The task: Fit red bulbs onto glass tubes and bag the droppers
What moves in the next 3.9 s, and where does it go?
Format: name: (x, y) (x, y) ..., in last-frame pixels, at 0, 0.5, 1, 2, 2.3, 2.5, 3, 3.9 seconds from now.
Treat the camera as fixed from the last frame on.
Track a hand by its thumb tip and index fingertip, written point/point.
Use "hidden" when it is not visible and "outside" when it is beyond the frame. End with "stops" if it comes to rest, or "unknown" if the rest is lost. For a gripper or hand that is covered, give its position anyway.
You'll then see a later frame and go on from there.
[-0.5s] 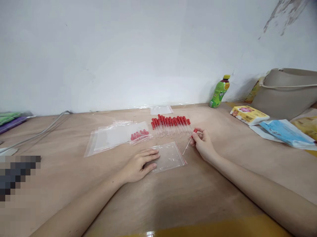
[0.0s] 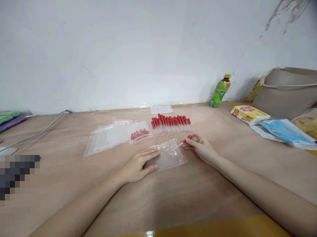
glass dropper with red bulb: (181, 144) (177, 151) (172, 151) (172, 152) (174, 153) (173, 155) stops
right hand: (186, 139)/(190, 138) (184, 152)/(187, 149) (181, 152)/(183, 150) (179, 148)/(180, 150) (181, 148)/(184, 147) (181, 146)/(185, 146) (182, 146)/(182, 143) (187, 122)/(190, 123)

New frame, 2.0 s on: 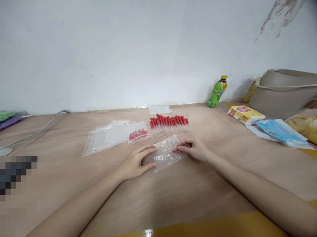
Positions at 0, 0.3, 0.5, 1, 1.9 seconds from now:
left hand: (155, 164)/(159, 150) (154, 160)/(160, 153) (155, 163)/(159, 155) (155, 162)/(158, 157) (155, 165)/(160, 155)
right hand: (176, 148)/(178, 149) (179, 148)/(182, 147) (179, 146)/(183, 145) (180, 146)/(180, 143) (186, 122)/(188, 123)

